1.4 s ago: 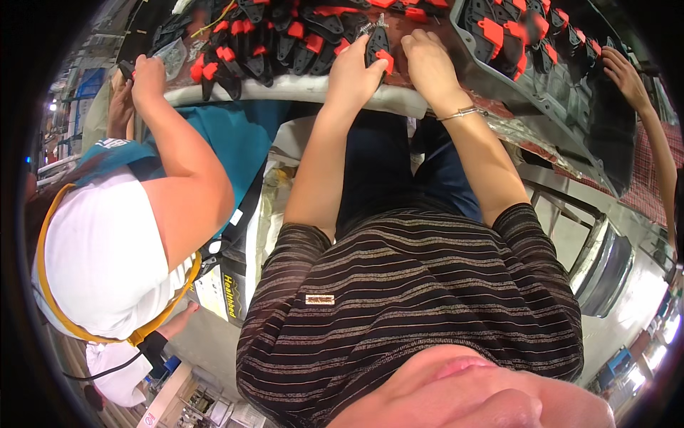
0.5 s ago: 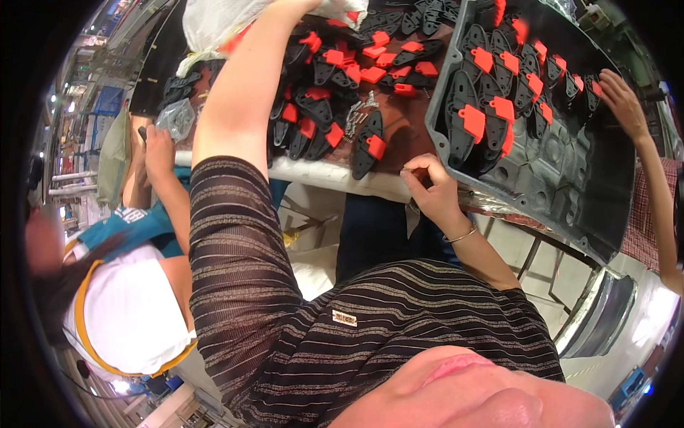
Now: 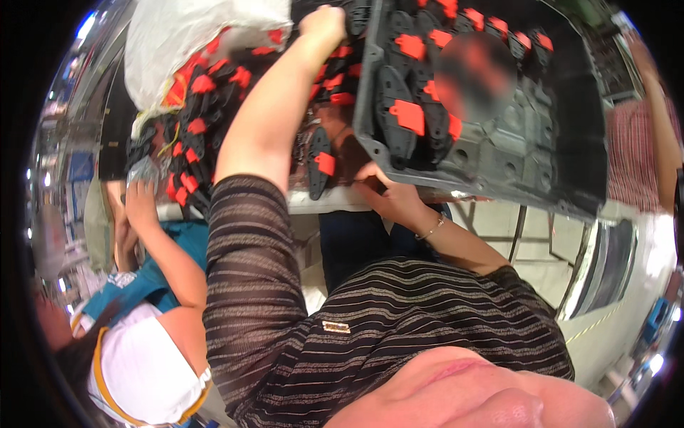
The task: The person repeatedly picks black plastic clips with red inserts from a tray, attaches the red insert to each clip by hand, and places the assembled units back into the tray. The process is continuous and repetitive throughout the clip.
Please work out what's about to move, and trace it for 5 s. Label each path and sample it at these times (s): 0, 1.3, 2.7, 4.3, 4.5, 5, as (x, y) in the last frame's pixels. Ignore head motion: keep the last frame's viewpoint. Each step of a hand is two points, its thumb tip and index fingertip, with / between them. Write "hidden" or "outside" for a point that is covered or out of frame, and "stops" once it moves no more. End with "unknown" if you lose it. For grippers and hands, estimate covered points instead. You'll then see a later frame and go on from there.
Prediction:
black plastic clip: hidden (335, 178) (634, 57) hidden hidden hidden
left hand: (342, 36)/(336, 25) (333, 191)/(328, 174) unknown
right hand: (359, 189)/(360, 181) (352, 194)/(355, 190) (420, 194)/(429, 191) stops

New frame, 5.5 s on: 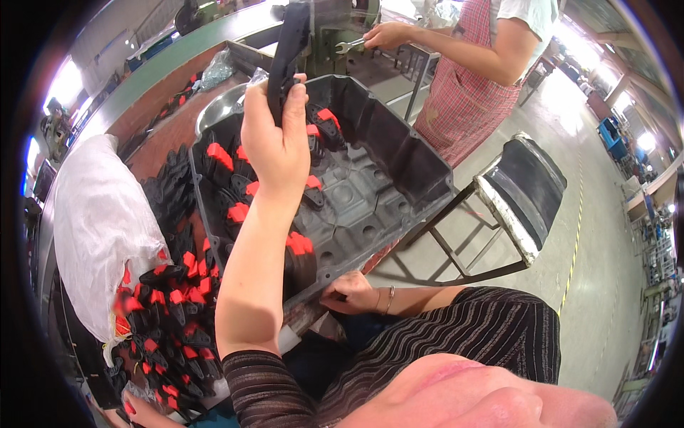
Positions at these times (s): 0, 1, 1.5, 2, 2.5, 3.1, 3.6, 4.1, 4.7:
black plastic clip: (286, 59) (218, 330) (244, 323) (139, 226) (123, 225) (211, 282) (233, 323) (254, 355) (266, 353)
small metal spring: hidden hidden hidden hidden hidden hidden hidden (262, 351) (277, 360)
left hand: (298, 87)/(290, 84) (228, 326)/(223, 318) (255, 329)/(253, 323) (145, 237)/(136, 240) (125, 231)/(117, 230) (211, 296)/(216, 287) (233, 330)/(234, 313) (258, 360)/(251, 349) (277, 363)/(271, 352)
right hand: (325, 303)/(329, 297) (319, 295)/(325, 289) (322, 292)/(328, 287) (321, 292)/(328, 287) (320, 299)/(327, 294) (322, 300)/(328, 294) (315, 297)/(318, 296) (266, 350)/(264, 345) (279, 359)/(281, 355)

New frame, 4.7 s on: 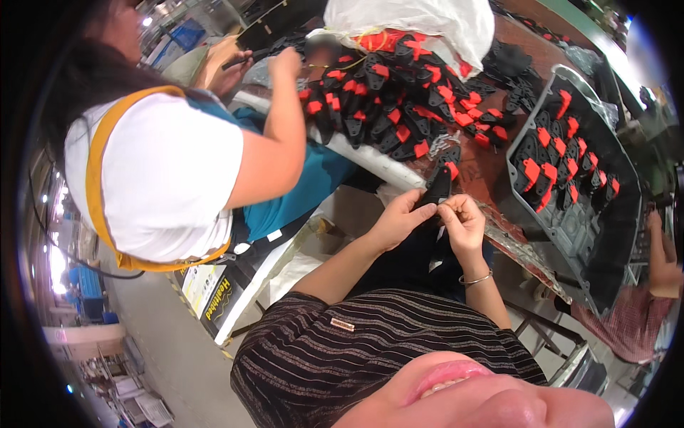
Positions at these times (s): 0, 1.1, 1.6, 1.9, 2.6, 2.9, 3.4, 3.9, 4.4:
black plastic clip: (436, 193) (439, 189) (442, 208) (428, 179) (419, 157) (420, 157) (419, 157) (417, 154) (412, 156)
small metal spring: (438, 205) (452, 196) (455, 208) (436, 183) (429, 162) (428, 160) (428, 164) (427, 164) hidden
left hand: (432, 206)/(437, 197) (441, 202)/(442, 191) (440, 194)/(449, 201) (429, 178)/(430, 171) (422, 159)/(423, 150) (418, 156)/(422, 149) (422, 158)/(422, 151) (419, 161)/(419, 151) (411, 152)/(415, 144)
right hand: (441, 207)/(445, 208) (445, 212)/(450, 197) (462, 197)/(457, 182) (460, 201)/(463, 183) (466, 210)/(467, 204) (466, 210)/(467, 206) (467, 211)/(469, 206) (465, 211)/(467, 208) (428, 207)/(430, 201)

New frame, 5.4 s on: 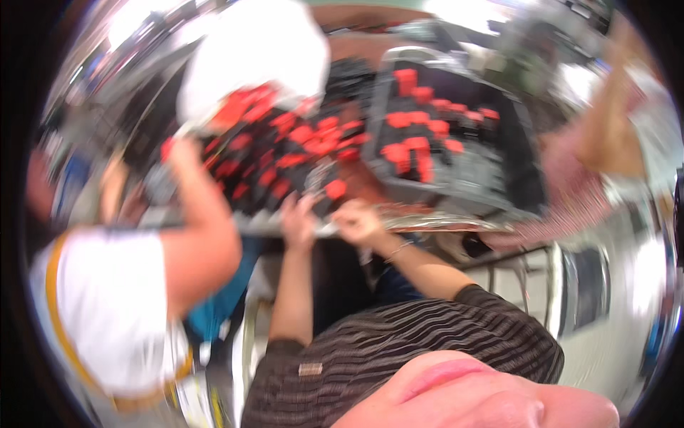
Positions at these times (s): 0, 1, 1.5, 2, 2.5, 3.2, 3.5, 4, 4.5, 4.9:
black plastic clip: (303, 196) (321, 194) (304, 191) (306, 195) (308, 194) (310, 188) (319, 182) (319, 183) (321, 183) (313, 181)
small metal spring: hidden hidden hidden hidden hidden (319, 190) (330, 184) (329, 185) (330, 182) (323, 176)
left hand: (309, 205)/(311, 193) (317, 186)/(317, 182) (305, 193)/(305, 186) (306, 198)/(307, 187) (307, 198)/(309, 188) (310, 188)/(309, 178) (319, 184)/(322, 175) (318, 185)/(321, 175) (319, 184)/(322, 176) (315, 180)/(317, 173)
right hand: (339, 222)/(338, 219) (349, 217)/(347, 212) (343, 219)/(343, 216) (340, 220)/(339, 216) (341, 220)/(339, 215) (346, 230)/(340, 221) (351, 127)/(354, 121) (344, 122)/(347, 117) (343, 136)/(347, 125) (326, 135)/(328, 127)

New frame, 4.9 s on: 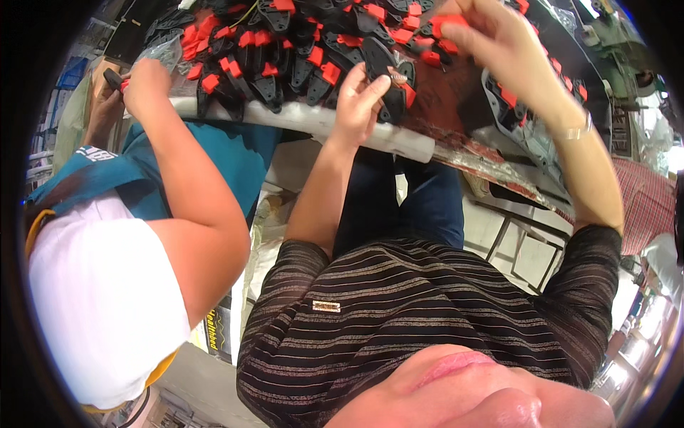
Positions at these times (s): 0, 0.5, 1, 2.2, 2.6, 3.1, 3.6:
black plastic clip: (381, 77) (397, 106) (419, 116) (439, 156) (422, 152) (425, 153) (451, 170)
small metal spring: (397, 76) (418, 111) (433, 121) hidden hidden hidden hidden
red plastic insert: (449, 26) (441, 123) (463, 132) (448, 179) (440, 167) (441, 168) (456, 198)
left hand: (384, 78)/(388, 69) (405, 116)/(405, 99) (424, 132)/(424, 114) (439, 162)/(443, 125) (424, 152)/(426, 125) (418, 153)/(411, 124) (447, 174)/(447, 137)
right hand: (443, 33)/(441, 22) (442, 131)/(446, 113) (458, 135)/(463, 122) (461, 143)/(450, 111) (445, 168)/(452, 168) (447, 179)/(455, 178) (472, 167)/(465, 127)

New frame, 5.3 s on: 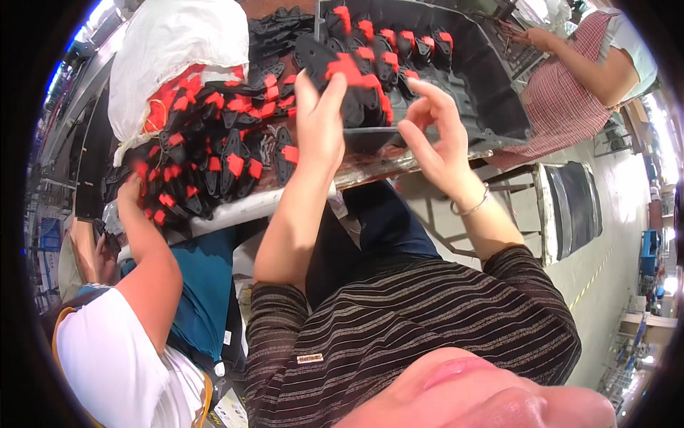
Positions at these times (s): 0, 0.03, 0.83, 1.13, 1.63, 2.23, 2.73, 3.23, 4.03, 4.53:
black plastic clip: (329, 73) (331, 61) (377, 8) (376, 9) (377, 10) (385, 16) (398, 24) (404, 26) (393, 24) (401, 22)
red plastic insert: (344, 70) (346, 62) (391, 15) (390, 15) (390, 18) (398, 19) (409, 30) (413, 34) (406, 30) (410, 27)
left hand: (332, 80)/(323, 65) (338, 64)/(329, 51) (386, 16)/(378, 9) (387, 17)/(377, 10) (385, 17)/(379, 13) (398, 20)/(388, 15) (410, 33)/(398, 22) (412, 35)/(401, 23) (401, 31)/(394, 22) (411, 33)/(404, 23)
right hand: (399, 125)/(407, 81) (400, 116)/(408, 68) (418, 43)/(412, 11) (412, 47)/(408, 16) (407, 51)/(412, 18) (409, 50)/(412, 20) (427, 44)/(414, 12) (431, 43)/(417, 15) (421, 40)/(423, 16) (419, 37)/(425, 20)

